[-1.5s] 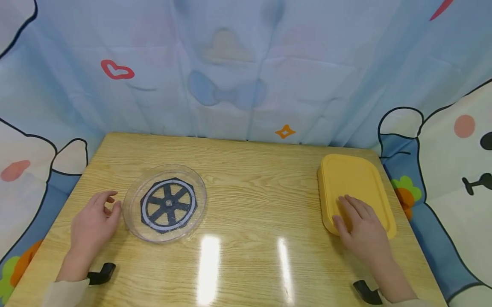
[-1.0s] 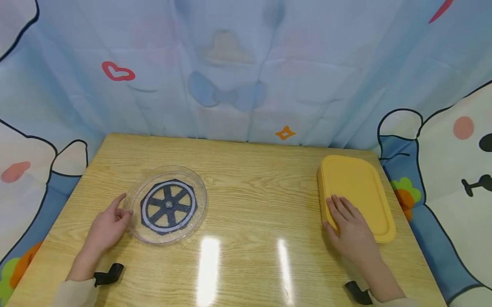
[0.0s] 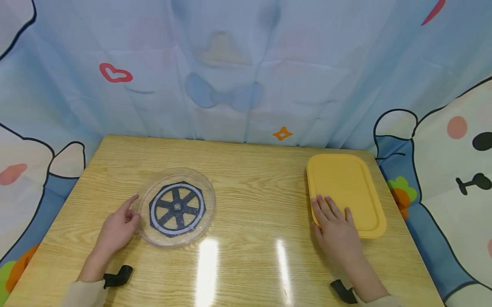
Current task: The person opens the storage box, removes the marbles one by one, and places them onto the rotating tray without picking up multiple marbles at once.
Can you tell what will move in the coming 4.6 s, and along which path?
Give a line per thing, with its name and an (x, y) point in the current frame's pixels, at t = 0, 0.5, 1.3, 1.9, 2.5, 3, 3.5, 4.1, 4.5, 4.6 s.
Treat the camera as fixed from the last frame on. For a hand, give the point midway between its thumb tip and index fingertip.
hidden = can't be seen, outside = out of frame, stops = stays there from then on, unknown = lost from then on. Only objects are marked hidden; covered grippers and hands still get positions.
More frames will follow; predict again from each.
clear round rotating tray: (177, 207) (190, 209) (213, 207) stops
yellow storage box: (309, 194) (290, 194) (278, 194) (308, 196) stops
yellow box lid: (345, 194) (325, 194) (310, 194) (310, 193) (320, 182) (356, 181) (365, 192) (365, 201) (361, 207) (360, 207)
left hand: (155, 202) (169, 201) (194, 201) stops
right hand: (324, 210) (307, 211) (294, 211) (295, 209) (322, 194) (391, 187) (416, 198) (408, 213) (402, 219) (403, 219)

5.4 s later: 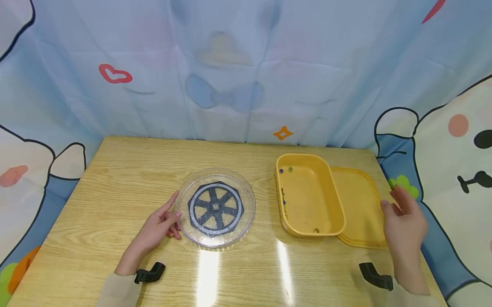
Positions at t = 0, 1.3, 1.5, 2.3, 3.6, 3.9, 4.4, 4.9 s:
green glass marble: (291, 169) (291, 169) (291, 169) (291, 170) (265, 170) (239, 184) (223, 205) (195, 231)
right hand: (400, 190) (307, 163) (305, 166) (301, 169) (276, 167) (253, 184) (236, 202) (239, 201)

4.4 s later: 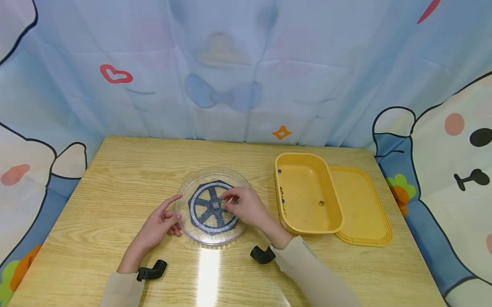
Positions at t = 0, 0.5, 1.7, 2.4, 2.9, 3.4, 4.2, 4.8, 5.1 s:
green glass marble: (223, 204) (196, 228) stops
blue glass marble: (279, 171) (279, 171) (279, 171) (280, 171) (280, 172) (284, 167) (255, 168) (224, 200) (213, 238)
right hand: (236, 201) (238, 199) (299, 162) (292, 170) (292, 171) (296, 166) (267, 169) (237, 197) (238, 196)

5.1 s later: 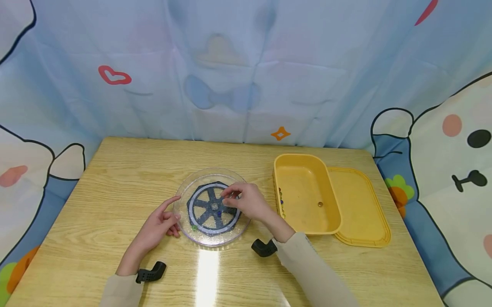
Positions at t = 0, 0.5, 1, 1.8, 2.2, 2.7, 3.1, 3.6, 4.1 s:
reddish-brown glass marble: (280, 189) (280, 189) (280, 189) (280, 189) (280, 190) (281, 189) (281, 183) (267, 176) (235, 193)
right hand: (237, 197) (260, 180) (291, 172) (292, 186) (291, 188) (292, 187) (293, 180) (280, 176) (249, 193)

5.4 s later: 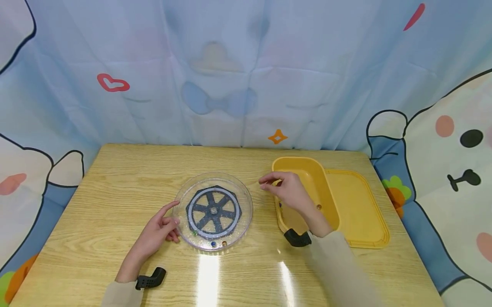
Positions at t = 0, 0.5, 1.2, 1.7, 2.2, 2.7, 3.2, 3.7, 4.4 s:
clear greenish glass marble: (279, 198) (279, 198) (280, 198) (280, 198) (279, 193) (275, 180) (247, 195) (227, 209) (197, 235)
right hand: (273, 184) (292, 183) (291, 194) (292, 195) (293, 192) (287, 181) (262, 194) (243, 207) (254, 199)

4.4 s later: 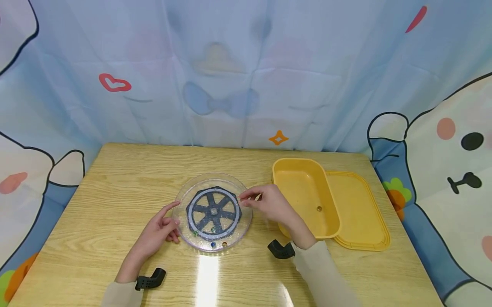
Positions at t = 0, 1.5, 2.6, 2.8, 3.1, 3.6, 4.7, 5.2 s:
yellow-and-blue glass marble: hidden (281, 204) (278, 183) (270, 184) (246, 199) (226, 216) (217, 242) (217, 242)
right hand: (255, 199) (292, 199) (290, 183) (282, 184) (260, 198) (240, 214) (284, 195) (294, 194)

